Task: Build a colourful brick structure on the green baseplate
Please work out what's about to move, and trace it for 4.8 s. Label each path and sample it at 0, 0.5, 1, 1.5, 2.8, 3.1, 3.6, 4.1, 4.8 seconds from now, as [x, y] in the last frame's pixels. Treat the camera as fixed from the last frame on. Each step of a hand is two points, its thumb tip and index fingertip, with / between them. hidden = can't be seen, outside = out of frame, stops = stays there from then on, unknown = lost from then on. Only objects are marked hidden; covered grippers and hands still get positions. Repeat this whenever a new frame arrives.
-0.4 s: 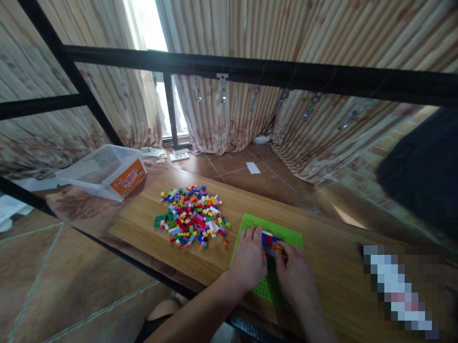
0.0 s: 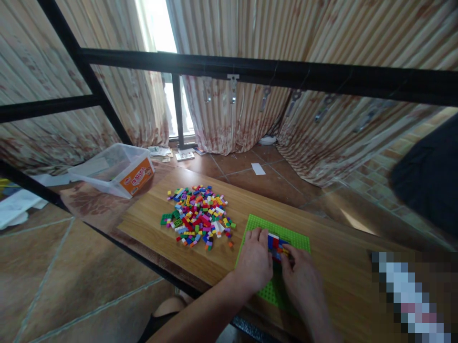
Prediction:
left hand: [270, 253]/[269, 232] [269, 254]/[270, 233] [269, 252]/[270, 233] [267, 251]/[269, 232] [268, 252]/[270, 232] [267, 249]/[269, 231] [229, 210]/[235, 207] [168, 212]/[170, 205] [165, 226]/[166, 221]

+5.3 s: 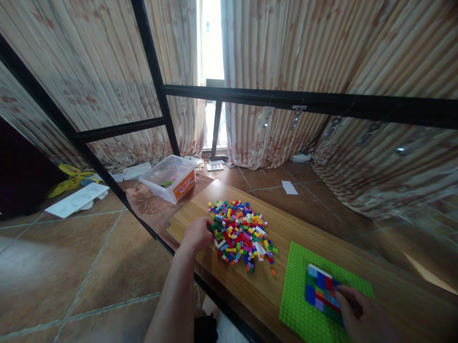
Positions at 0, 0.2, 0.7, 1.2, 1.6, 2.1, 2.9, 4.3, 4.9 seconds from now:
small white brick: hidden hidden hidden [287, 259] [311, 263] [318, 267] hidden hidden hidden
left hand: [210, 235]/[212, 231] [210, 237]/[213, 235] [210, 237]/[214, 235] [283, 256]/[285, 257] [314, 264]/[310, 268] [323, 266]/[315, 275] [321, 268]/[311, 277] [317, 277]/[321, 274] [303, 274]/[317, 266]
right hand: [338, 294]/[336, 293] [339, 295]/[337, 294] [337, 293]/[336, 292] [314, 269]/[301, 268] [318, 263]/[306, 266] [325, 265]/[316, 269] [326, 266]/[318, 274] [252, 232]/[258, 227] [238, 228]/[236, 217]

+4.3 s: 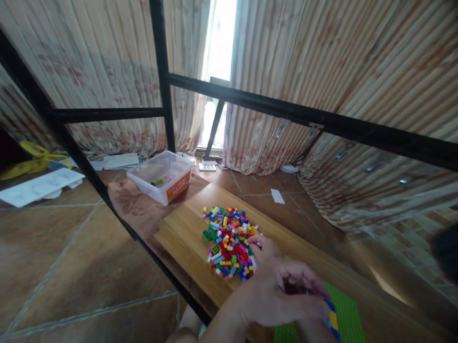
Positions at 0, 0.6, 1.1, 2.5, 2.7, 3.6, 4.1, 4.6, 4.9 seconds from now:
left hand: [338, 316]/[334, 307] [325, 312]/[327, 295] [265, 236]/[264, 235] [263, 235]/[263, 238] [259, 235]/[260, 237] [242, 231]/[247, 229] [229, 231]/[236, 228] [224, 226]/[232, 225] [219, 223]/[225, 221]
right hand: [250, 245]/[258, 241] [235, 239]/[234, 228] unknown

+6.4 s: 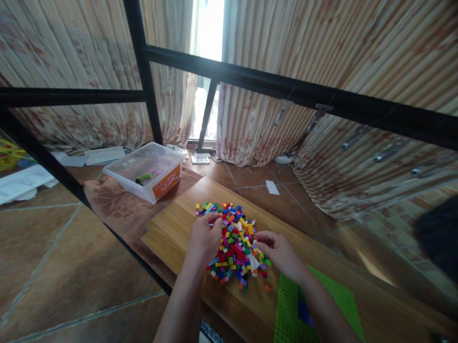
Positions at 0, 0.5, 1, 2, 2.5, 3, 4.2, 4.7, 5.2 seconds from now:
yellow brick: [250, 229] [250, 229] hidden hidden hidden hidden [251, 226] [290, 273] [342, 303]
white brick: [255, 243] [258, 240] [248, 227] [238, 228] hidden hidden hidden hidden hidden
left hand: [221, 219]/[225, 218] [251, 237]/[253, 232] [252, 227]/[252, 228] [237, 226]/[237, 225] [247, 227]/[249, 232] [234, 227]/[238, 230] [231, 220]/[233, 224] [295, 262]/[293, 262] [355, 303]/[340, 290]
right hand: [256, 243]/[253, 239] [260, 243]/[259, 241] [254, 225]/[245, 228] [245, 230]/[239, 235] [250, 224]/[241, 230] [250, 227]/[243, 235] [253, 231]/[251, 223] [293, 285]/[290, 270] [347, 316]/[342, 295]

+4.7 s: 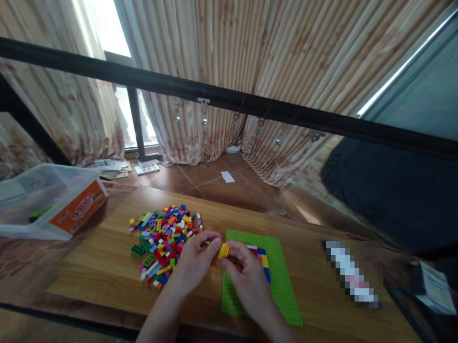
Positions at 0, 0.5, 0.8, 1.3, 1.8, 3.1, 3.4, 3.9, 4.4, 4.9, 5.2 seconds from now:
yellow brick: [224, 251] [268, 255] [290, 259] [268, 251] [265, 251] [265, 250] [263, 249] [265, 248] [262, 252] stops
left hand: [221, 240]/[224, 241] [267, 251]/[262, 245] [247, 241]/[245, 237] [245, 250]/[245, 243] [245, 254]/[245, 245] stops
right hand: [223, 260]/[221, 249] [264, 263]/[261, 249] [285, 264]/[284, 252] [265, 258]/[262, 245] [264, 259]/[258, 245] [268, 254]/[262, 239] [267, 252]/[261, 237] [268, 252]/[262, 239] [263, 259]/[258, 244] stops

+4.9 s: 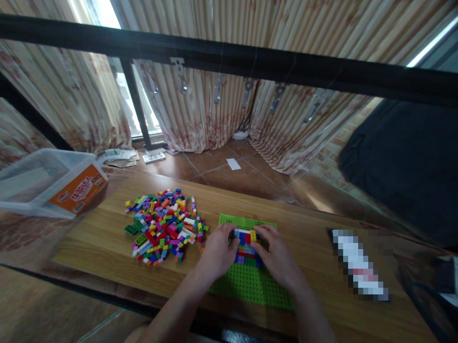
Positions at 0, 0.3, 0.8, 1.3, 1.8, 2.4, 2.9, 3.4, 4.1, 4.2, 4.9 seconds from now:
long white brick: [190, 221] [190, 221] [190, 221] [190, 221] [190, 221] [190, 221] [190, 221] [190, 221] [193, 218] [202, 218] [258, 234]
left hand: [235, 240]/[239, 231] [235, 240]/[238, 231] [247, 253]/[254, 234] [249, 253]/[253, 235] [248, 261]/[252, 236] [201, 207]/[202, 204] [168, 204]/[170, 201] [160, 204]/[161, 201] [165, 203]/[166, 199] [170, 203]/[171, 200] [238, 236]/[243, 237]
right hand: [255, 242]/[251, 229] [254, 243]/[250, 231] [254, 243]/[250, 232] [254, 243]/[250, 232] [255, 242]/[254, 227] [254, 234]/[250, 232] [207, 255]/[203, 254] [200, 230]/[196, 226] [195, 222]/[192, 220] [206, 221]/[203, 220] [262, 238]/[259, 238]

